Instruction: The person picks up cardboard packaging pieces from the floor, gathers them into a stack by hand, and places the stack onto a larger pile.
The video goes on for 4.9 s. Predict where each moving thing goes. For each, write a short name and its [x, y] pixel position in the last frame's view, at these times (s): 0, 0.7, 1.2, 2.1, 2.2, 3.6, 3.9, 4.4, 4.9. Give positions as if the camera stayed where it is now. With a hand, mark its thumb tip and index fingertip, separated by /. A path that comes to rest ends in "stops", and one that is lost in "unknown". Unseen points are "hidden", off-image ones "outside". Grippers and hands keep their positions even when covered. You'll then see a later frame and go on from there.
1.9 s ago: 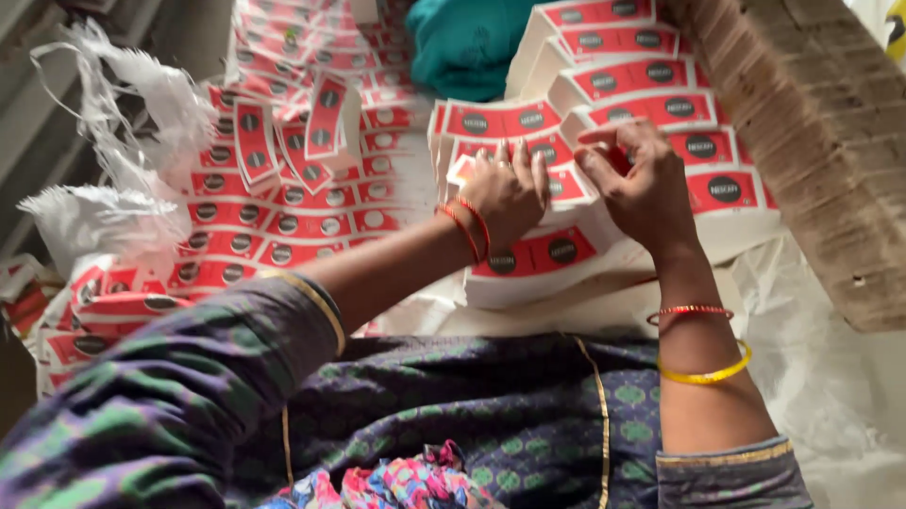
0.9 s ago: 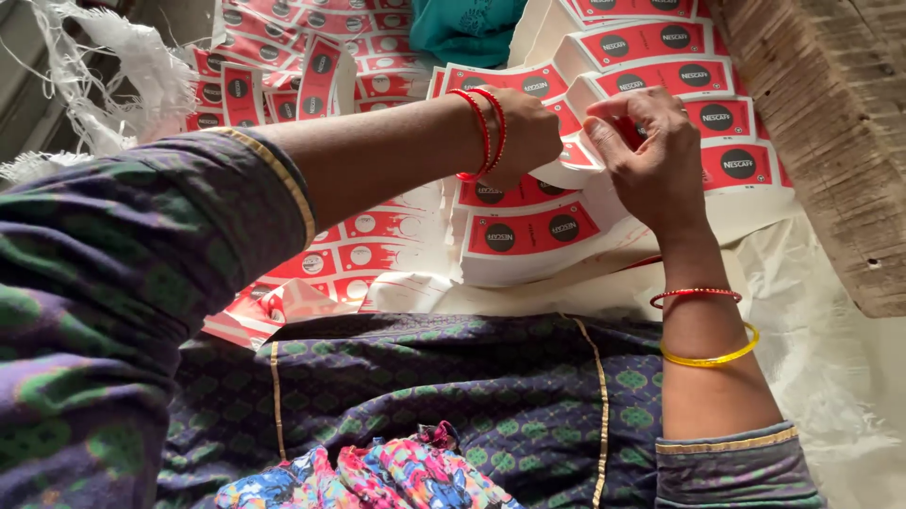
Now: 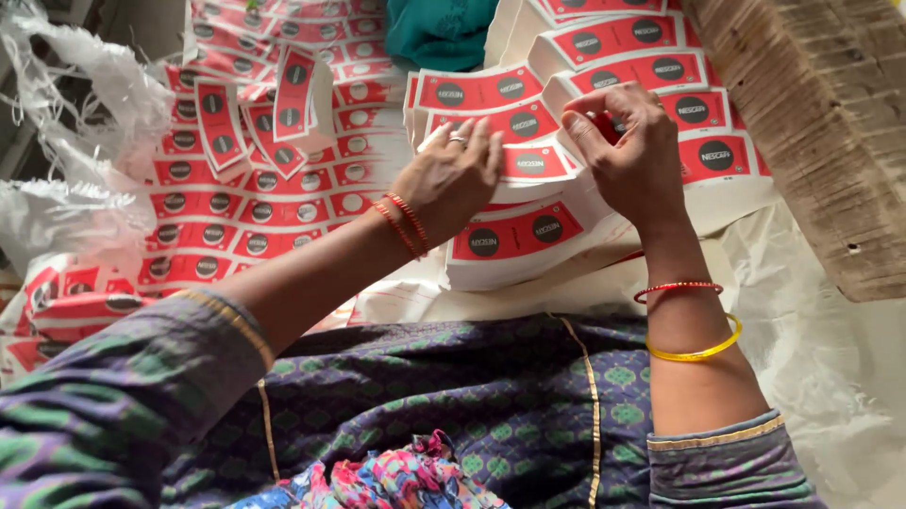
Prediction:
small bundle of red Nescafe cup blanks: [510, 163] [495, 154] [488, 150] [482, 136] [485, 137] [483, 146] [480, 149] [480, 151] [498, 125]
left hand: [482, 175]/[498, 133] [449, 164]/[379, 106] [436, 117]/[404, 113] [406, 160]/[401, 147] [410, 122]/[415, 108] [471, 135]/[473, 91] [465, 143]/[463, 101] [500, 96]/[489, 70] [498, 103]/[493, 73]
right hand: [570, 118]/[573, 115] [555, 135]/[559, 121] [540, 150]/[549, 121] [461, 209]/[449, 140] [444, 212]/[435, 150] [446, 203]/[483, 102] [442, 191]/[475, 110] [468, 183]/[456, 126] [467, 141]/[488, 96]

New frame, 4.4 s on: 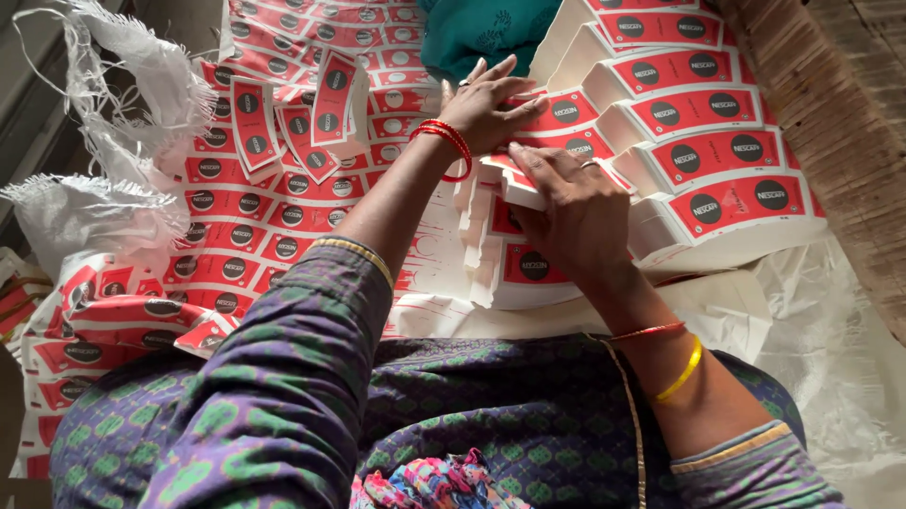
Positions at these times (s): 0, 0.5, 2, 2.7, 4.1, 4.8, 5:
small bundle of red Nescafe cup blanks: [535, 173] [559, 148] [679, 97] [561, 236] [385, 212] stops
left hand: [545, 113]/[531, 84] [542, 119]/[537, 88] [565, 107]/[558, 155] [601, 195]/[557, 174] [372, 194]/[345, 158] [493, 220]/[471, 216] [508, 213]/[486, 222]
right hand: [517, 204]/[514, 145] [523, 161]/[551, 117] [657, 124]/[673, 117] [679, 110]/[695, 77] [653, 127]/[660, 102] [648, 119]/[658, 96] [647, 120]/[659, 95]

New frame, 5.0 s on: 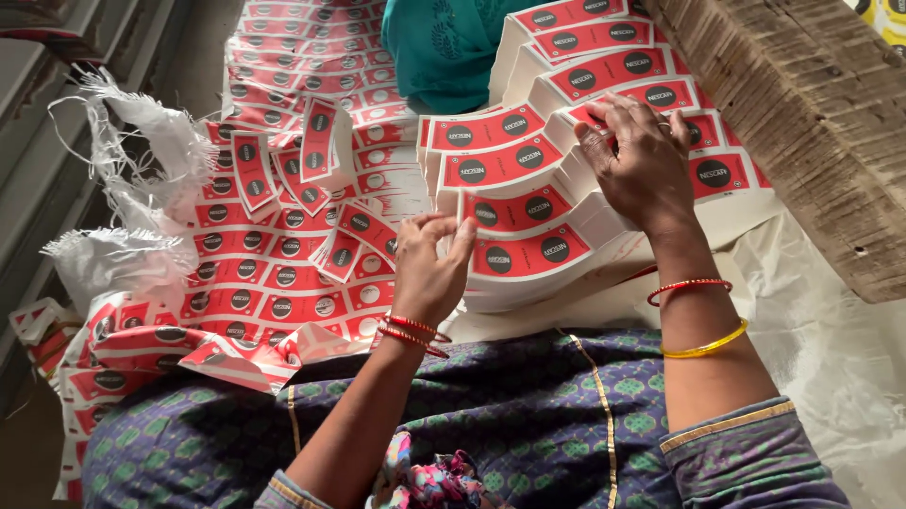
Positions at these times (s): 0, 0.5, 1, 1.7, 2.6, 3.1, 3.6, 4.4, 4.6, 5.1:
thick bundle of red Nescafe cup blanks: [511, 211] [510, 208] [508, 213] [509, 214] [518, 215] [522, 220] [521, 228] [339, 282] [330, 338] [326, 443]
left hand: [471, 226]/[458, 238] [481, 194]/[467, 218] [480, 191]/[469, 215] [494, 196]/[476, 226] [521, 195]/[481, 219] [516, 208]/[480, 227] [513, 230]/[479, 252] [283, 284]/[303, 279] [273, 337]/[299, 320] [276, 436]/[309, 421]
right hand: [580, 127]/[593, 104] [577, 125]/[592, 103] [552, 145]/[586, 104] [542, 183]/[579, 94] [536, 188]/[578, 92] [530, 197]/[572, 100] [533, 198]/[570, 106] [532, 201]/[571, 111] [537, 246]/[537, 235] [476, 311]/[469, 299]

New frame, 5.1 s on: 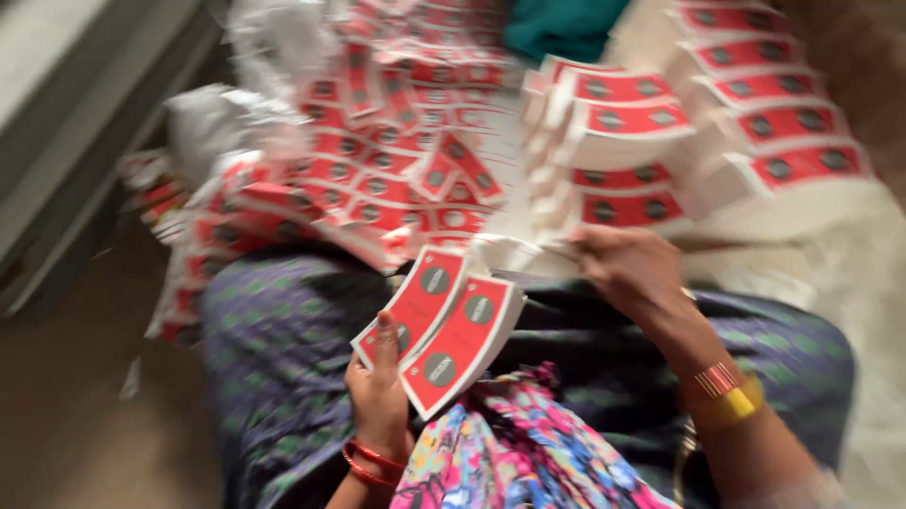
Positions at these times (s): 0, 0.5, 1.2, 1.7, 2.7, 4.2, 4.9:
thick bundle of red Nescafe cup blanks: [442, 328] [357, 323] [431, 318] [438, 354] [496, 208] [464, 161] [467, 113]
left hand: [379, 319]/[399, 318] [296, 369]/[338, 342] [421, 316]/[414, 295] [364, 335]/[415, 316] [474, 179]/[470, 162] [416, 153]/[431, 178] [398, 145]/[410, 171]
right hand: [581, 250]/[572, 240] [425, 353]/[418, 304] [452, 318]/[456, 272] [478, 304]/[454, 306] [504, 180]/[490, 178] [464, 153]/[472, 165] [449, 122]/[447, 136]

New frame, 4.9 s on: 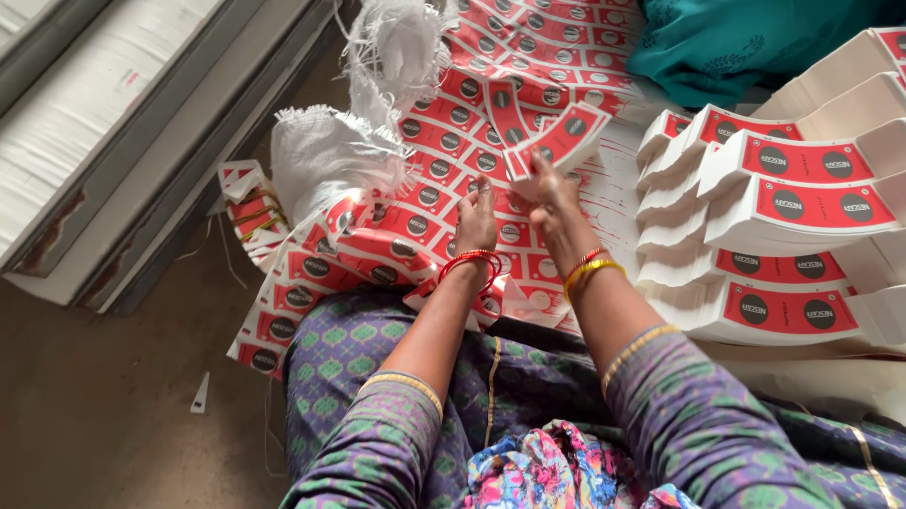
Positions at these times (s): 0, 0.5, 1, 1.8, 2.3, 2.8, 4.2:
stack of curved red Nescafe cup blanks: [821, 205] [821, 205] [821, 205] [821, 205] [778, 206] [784, 205] [760, 230]
left hand: [482, 175]/[483, 198] [473, 173]/[469, 189] [637, 267]/[625, 225] [775, 236]/[739, 172] [751, 164]/[683, 158] [787, 69]/[719, 139] [772, 233]/[745, 177]
right hand: [536, 151]/[528, 164] [563, 187]/[565, 165] outside outside outside outside [857, 211]/outside

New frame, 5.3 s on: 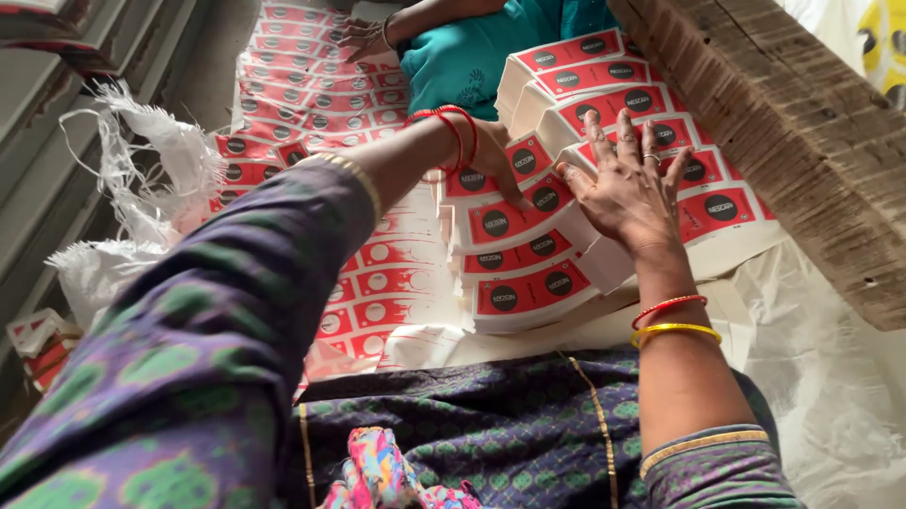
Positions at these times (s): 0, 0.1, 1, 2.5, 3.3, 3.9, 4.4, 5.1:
stack of curved red Nescafe cup blanks: [517, 209] [523, 218] [358, 286] [391, 279] [351, 160] [343, 154] stops
left hand: [523, 207]/[510, 183] [525, 219]/[513, 192] [356, 287]/[366, 270] [342, 267]/[379, 244] [349, 159]/[337, 152] [520, 175]/[488, 142] [543, 150]/[504, 153] [535, 147]/[501, 166]
right hand: [559, 165]/[594, 112] [560, 163]/[594, 110] [394, 289]/[402, 249] [407, 242]/[402, 236] [724, 108]/[727, 97] [628, 141]/[631, 133] [629, 141]/[633, 135] [617, 146]/[626, 144]

